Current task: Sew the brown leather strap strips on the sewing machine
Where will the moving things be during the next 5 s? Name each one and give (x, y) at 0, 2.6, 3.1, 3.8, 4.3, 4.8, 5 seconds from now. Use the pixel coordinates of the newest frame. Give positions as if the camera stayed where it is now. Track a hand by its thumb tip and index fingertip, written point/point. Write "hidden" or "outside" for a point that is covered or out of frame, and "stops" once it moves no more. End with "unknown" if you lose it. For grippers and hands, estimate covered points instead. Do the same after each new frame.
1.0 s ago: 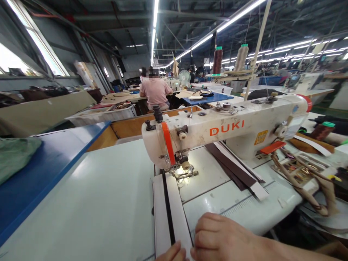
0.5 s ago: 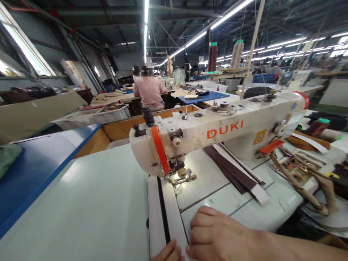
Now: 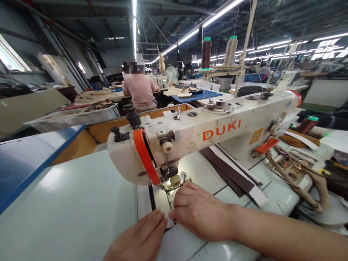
brown leather zipper panel: hidden hidden hidden outside outside outside (138, 260)

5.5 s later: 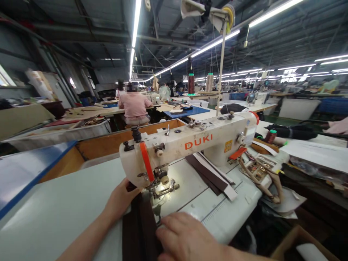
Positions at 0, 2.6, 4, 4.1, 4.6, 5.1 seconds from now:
brown leather zipper panel: (140, 228) (145, 235) (137, 245) (136, 243) (137, 236) (137, 234)
brown leather strip with white backing: (208, 173) (134, 250) (151, 258) (150, 257) (150, 253) (150, 253)
right hand: outside/(158, 239) (155, 257)/(147, 246) outside outside outside/(148, 254) outside/(152, 258)

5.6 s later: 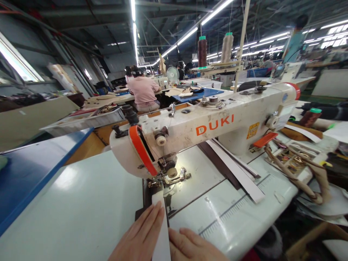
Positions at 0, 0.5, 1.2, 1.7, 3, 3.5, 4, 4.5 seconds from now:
brown leather zipper panel: (146, 223) (146, 222) (145, 224) (146, 228) (146, 238) (149, 253) (153, 233) (152, 227)
brown leather strip with white backing: (162, 236) (162, 235) (162, 237) (162, 240) (163, 246) (165, 260) (168, 240) (168, 235)
left hand: (145, 241)/(165, 214) (145, 237)/(167, 213) (144, 241)/(168, 213) (146, 243)/(166, 212) (145, 239)/(165, 214) (149, 237)/(165, 214) (156, 220)/(168, 201) (159, 210)/(167, 192)
right hand: outside/(160, 248) (163, 260)/(157, 247) outside/(158, 244) outside/(155, 249) outside/(166, 243) (164, 253)/(171, 251) (166, 229)/(174, 230) (166, 218)/(174, 221)

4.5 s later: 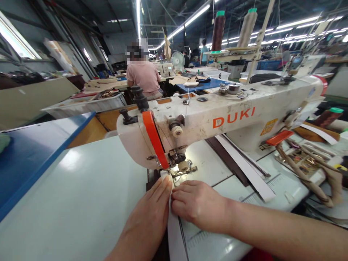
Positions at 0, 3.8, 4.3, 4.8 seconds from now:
brown leather zipper panel: (158, 216) (155, 230) (156, 223) (153, 194)
brown leather strip with white backing: (174, 225) (176, 226) (174, 220) (170, 197)
right hand: (172, 209)/(179, 211) outside outside (188, 230)/(193, 234)

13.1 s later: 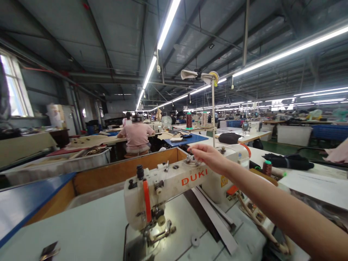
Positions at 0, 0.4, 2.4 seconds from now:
bobbin wound with dark thread: (191, 152) outside outside
right hand: (192, 150)/(189, 153) outside outside

